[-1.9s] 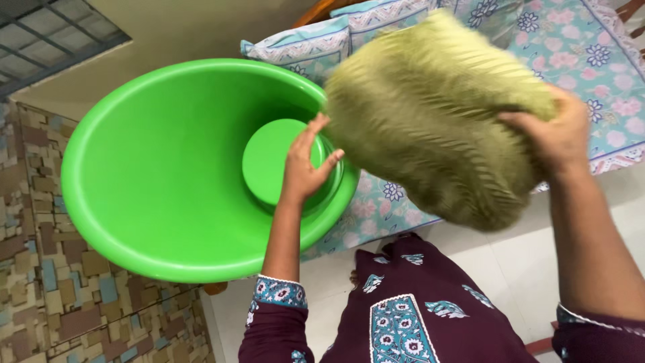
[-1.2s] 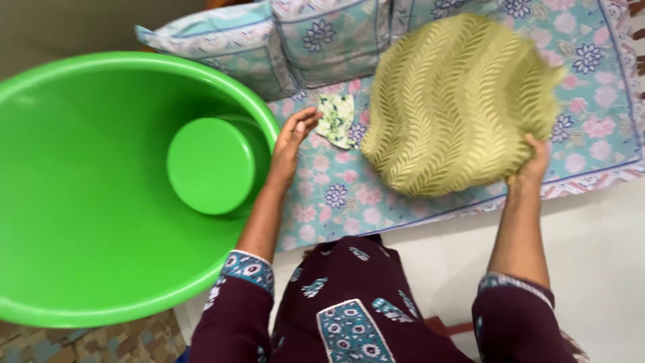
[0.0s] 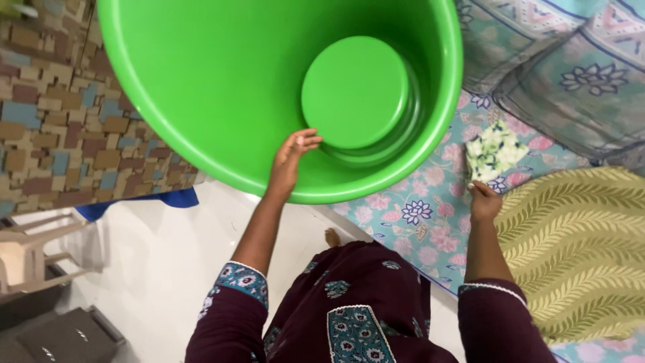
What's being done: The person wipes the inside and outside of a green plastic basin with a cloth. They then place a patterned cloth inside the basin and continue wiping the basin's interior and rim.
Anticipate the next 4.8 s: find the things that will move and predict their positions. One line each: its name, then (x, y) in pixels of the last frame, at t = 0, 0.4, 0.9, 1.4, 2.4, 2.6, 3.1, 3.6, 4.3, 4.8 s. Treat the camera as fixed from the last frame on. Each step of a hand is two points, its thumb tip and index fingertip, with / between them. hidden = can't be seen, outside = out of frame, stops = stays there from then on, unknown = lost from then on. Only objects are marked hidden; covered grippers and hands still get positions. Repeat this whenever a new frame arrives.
large green plastic basin: (287, 66) (248, 70) (251, 35) (285, 62) (253, 41) (228, 26) (231, 32) (252, 47) (225, 53) (230, 33)
small white-green patterned cloth: (495, 152) (423, 189) (126, 104) (94, 53) outside outside (136, 3) (208, 121) (54, 60) (100, 78)
left hand: (299, 135)/(314, 131) (194, 119)/(181, 102) (185, 90)/(147, 56) (197, 103)/(190, 88) (162, 9)/outside (149, 14)/outside (137, 18)/(152, 5) (155, 27)/(138, 2) (153, 18)/outside (152, 8)/outside
right hand: (469, 183)/(474, 175) (461, 176)/(458, 173) (205, 138)/(212, 134) (165, 83)/(149, 51) (220, 22)/outside outside (187, 44)/(201, 20) (250, 151)/(261, 137) (143, 103)/(130, 75) (174, 92)/(176, 69)

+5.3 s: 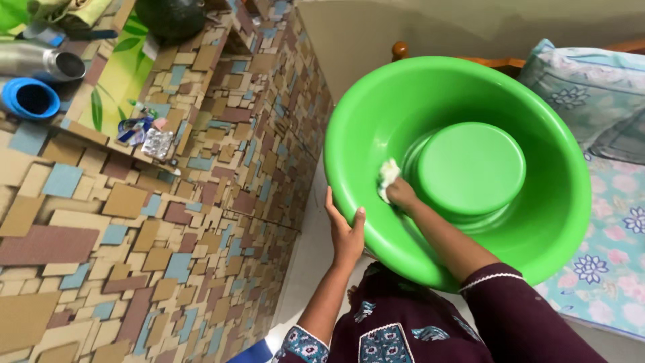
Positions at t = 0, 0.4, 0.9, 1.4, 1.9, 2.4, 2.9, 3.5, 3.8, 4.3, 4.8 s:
large green plastic basin: (458, 175) (433, 163) (431, 163) (424, 157) (419, 151) (425, 154) (414, 167) (416, 177) (463, 190) (430, 184) (444, 206)
small white-green patterned cloth: (388, 177) (315, 159) (335, 118) (300, 102) (393, 67) (429, 65) (517, 163) (406, 240) (412, 247) (317, 154) (335, 219)
left hand: (360, 207)/(328, 187) (323, 190)/(291, 175) (320, 165)/(286, 141) (323, 173)/(289, 141) (321, 168)/(288, 136) (324, 169)/(291, 137) (325, 173)/(293, 140) (368, 205)/(359, 177) (414, 248)/(420, 227) (304, 162)/(296, 152) (329, 244)/(321, 225)
right hand: (377, 182)/(375, 172) (324, 162)/(319, 141) (343, 113)/(340, 105) (303, 132)/(291, 125) (391, 79)/(396, 57) (418, 99)/(409, 71) (516, 189)/(522, 180) (410, 251)/(412, 254) (451, 238)/(440, 222) (374, 265)/(384, 249) (401, 268)/(408, 264)

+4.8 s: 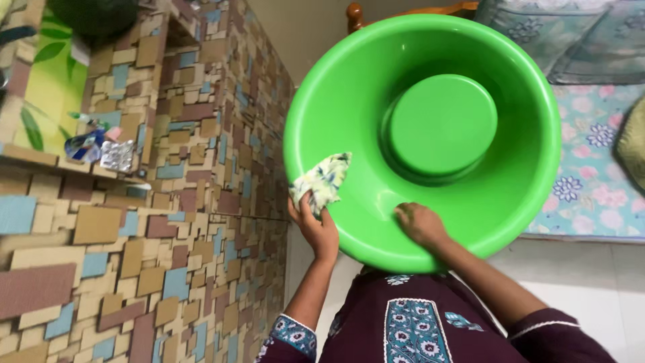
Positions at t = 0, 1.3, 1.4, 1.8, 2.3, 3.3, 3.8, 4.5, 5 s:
large green plastic basin: (421, 141) (431, 112) (431, 112) (427, 120) (419, 113) (460, 113) (460, 111) (455, 112) (445, 105)
small white-green patterned cloth: (321, 182) (363, 157) (332, 123) (379, 159) (433, 208) (531, 197) (503, 208) (431, 203) (469, 204)
left hand: (322, 207)/(309, 191) (327, 153)/(337, 143) (315, 140)/(312, 121) (365, 191)/(355, 152) (350, 171)/(345, 147) (448, 209)/(437, 202) (433, 212)/(427, 204) (428, 203)/(431, 186) (348, 142)/(333, 108)
right hand: (395, 211)/(400, 207) (454, 204)/(451, 204) (452, 200)/(451, 198) (388, 158)/(390, 141) (448, 229)/(453, 207) (541, 210)/(539, 198) (517, 211)/(505, 203) (446, 225)/(436, 213) (475, 211)/(468, 208)

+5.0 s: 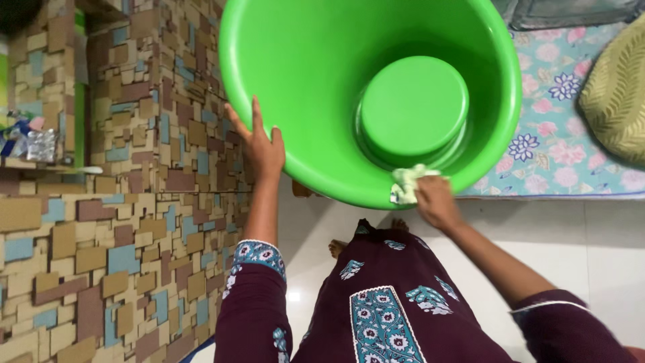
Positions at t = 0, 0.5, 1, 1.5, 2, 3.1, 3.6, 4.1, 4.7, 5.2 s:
large green plastic basin: (370, 83) (364, 95) (333, 101) (340, 101) (336, 95) (311, 73) (306, 73) (315, 74) (318, 70) (311, 70)
small white-green patterned cloth: (410, 184) (309, 176) (307, 141) (329, 150) (236, 100) (206, 80) (215, 70) (224, 39) (189, 91) (189, 81)
left hand: (273, 128)/(251, 93) (271, 148)/(231, 127) (231, 137)/(198, 107) (224, 158)/(198, 134) (213, 141)/(186, 131) (208, 139)/(179, 128) (204, 143)/(175, 133) (207, 141)/(177, 127) (206, 137)/(173, 123) (200, 119)/(172, 115)
right hand: (414, 191)/(410, 188) (339, 194)/(325, 183) (301, 158)/(310, 160) (310, 153)/(315, 151) (264, 111)/(246, 91) (228, 100)/(214, 88) (233, 90)/(216, 70) (243, 34)/(225, 18) (224, 110)/(202, 93) (216, 105)/(210, 97)

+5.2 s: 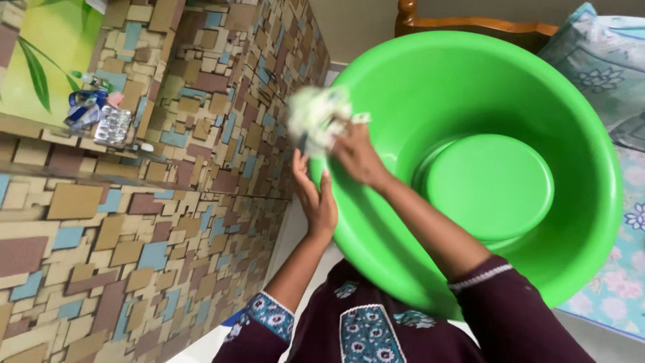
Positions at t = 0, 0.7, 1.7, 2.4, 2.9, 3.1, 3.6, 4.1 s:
large green plastic basin: (466, 175) (462, 221) (475, 219) (484, 226) (475, 214) (463, 205) (476, 209) (436, 197)
small white-green patterned cloth: (321, 119) (357, 159) (395, 267) (414, 277) (525, 295) (471, 312) (527, 303) (481, 318)
left hand: (326, 172)/(299, 154) (349, 163)/(346, 133) (390, 279)/(389, 250) (400, 266)/(406, 241) (410, 272)/(402, 257) (426, 284)/(425, 270) (434, 293)/(426, 283) (333, 245)/(338, 238)
right hand: (335, 151)/(332, 140) (415, 296)/(424, 276) (446, 299)/(442, 281) (400, 294)/(404, 274) (513, 297)/(508, 305) (438, 304)/(435, 288) (517, 298)/(509, 301) (494, 330)/(492, 328)

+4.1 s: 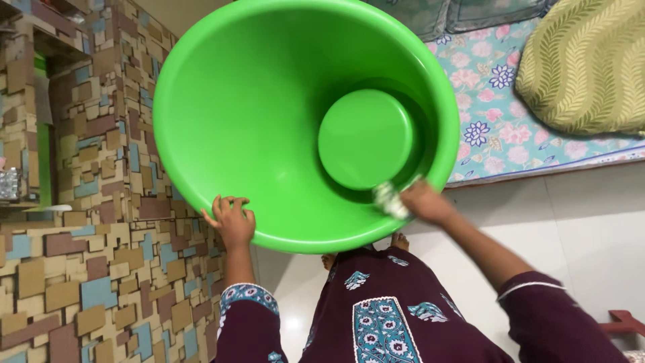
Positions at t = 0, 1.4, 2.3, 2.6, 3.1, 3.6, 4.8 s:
large green plastic basin: (306, 125) (325, 97) (282, 103) (304, 103) (322, 91) (340, 87) (384, 102)
small white-green patterned cloth: (393, 200) (427, 141) (369, 146) (319, 189) (422, 97) (381, 158) (359, 185)
left hand: (244, 213)/(246, 205) (229, 132)/(191, 107) (238, 216)/(237, 172) (310, 218)/(303, 185) (283, 184)/(280, 150) (309, 200)/(310, 165) (312, 221)/(301, 181)
right hand: (406, 202)/(404, 202) (422, 161)/(400, 143) (348, 173)/(347, 161) (293, 215)/(298, 196) (404, 128)/(406, 117) (357, 185)/(357, 167) (335, 202)/(340, 200)

